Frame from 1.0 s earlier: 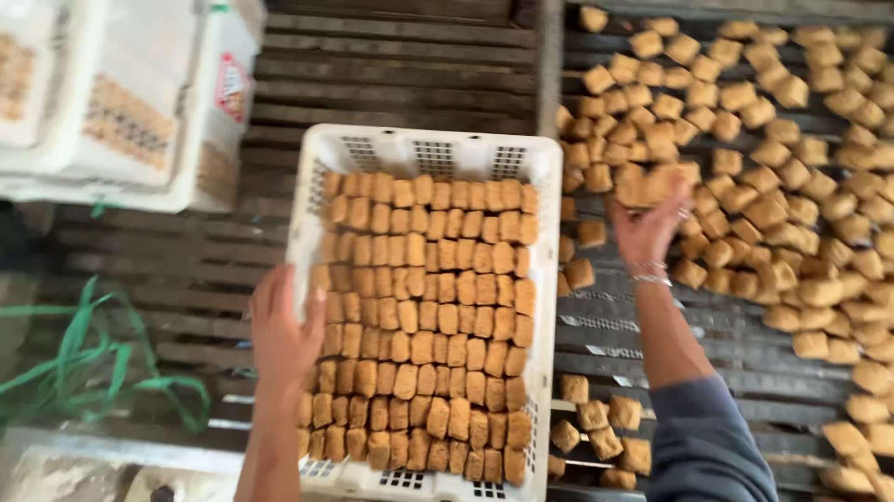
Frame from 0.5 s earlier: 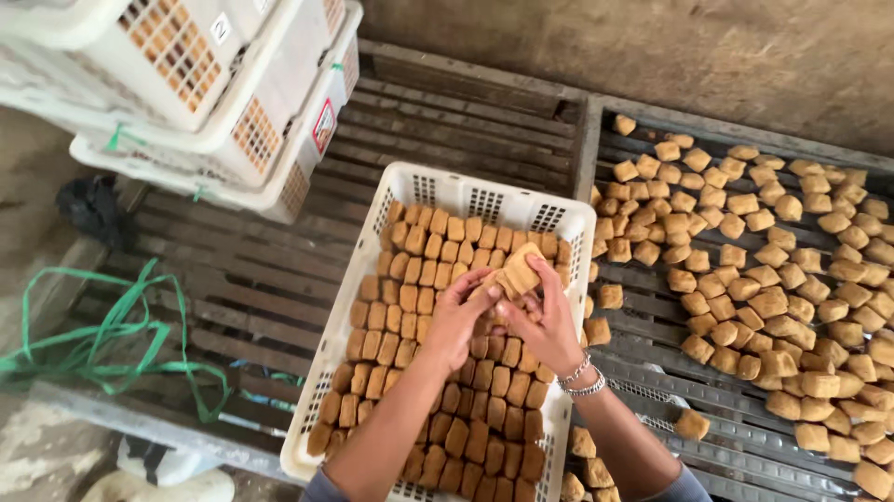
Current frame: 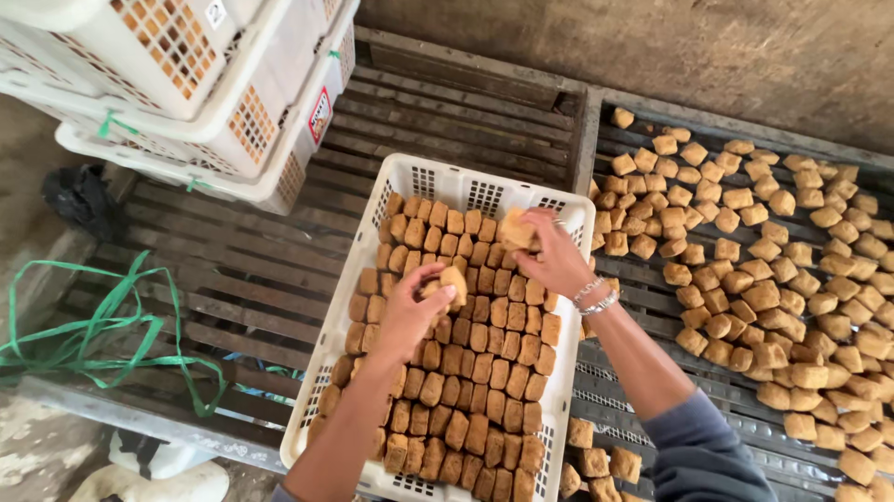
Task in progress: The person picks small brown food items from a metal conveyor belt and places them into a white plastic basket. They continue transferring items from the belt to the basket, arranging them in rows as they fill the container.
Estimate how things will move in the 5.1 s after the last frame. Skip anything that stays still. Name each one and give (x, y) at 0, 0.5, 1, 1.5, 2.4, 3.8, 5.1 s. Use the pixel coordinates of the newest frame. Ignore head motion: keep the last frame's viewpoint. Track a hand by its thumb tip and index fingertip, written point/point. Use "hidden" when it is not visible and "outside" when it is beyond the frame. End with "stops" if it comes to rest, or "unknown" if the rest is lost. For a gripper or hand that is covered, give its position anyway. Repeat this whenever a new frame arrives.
bunch of fried tofu cubes: (517, 230) (507, 257) (508, 271) (507, 282) (508, 290) stops
pair of fried tofu cubes: (448, 286) (427, 307) (430, 311) (447, 314) (479, 389) (488, 375) (488, 375)
left hand: (454, 292)/(447, 269) (438, 321)/(429, 291) (441, 324)/(432, 294) (471, 321)/(461, 305) (488, 417)/(482, 381) (353, 329)/(341, 314) (345, 323)/(326, 309)
right hand: (514, 254)/(522, 223) (512, 277)/(519, 259) (512, 313)/(513, 291) (496, 340)/(500, 320) (513, 385)/(501, 358) (595, 335)/(605, 317) (640, 241)/(679, 225)

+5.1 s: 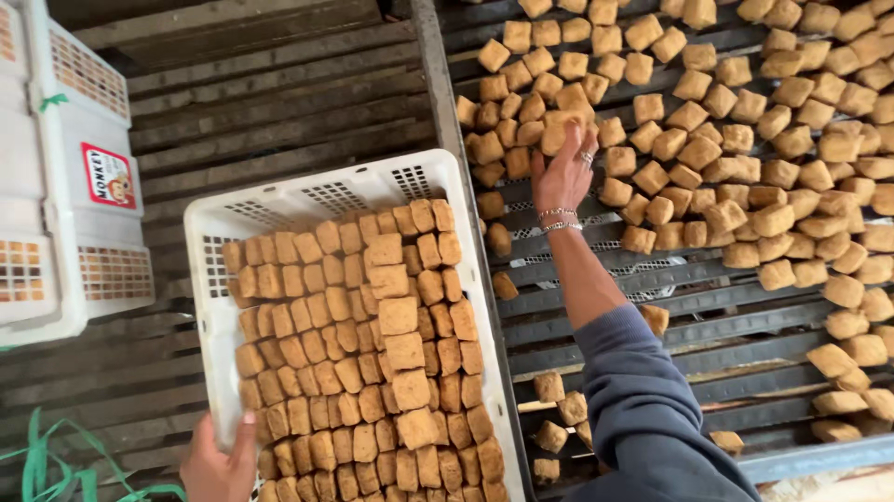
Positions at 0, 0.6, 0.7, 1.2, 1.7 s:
bunch of fried tofu cubes: (564, 131) (523, 145) (534, 140) (478, 120) (489, 192)
right hand: (543, 154)/(576, 121) (510, 181)/(534, 133) (511, 173)/(544, 131) (480, 155)/(482, 117) (456, 248)/(534, 174)

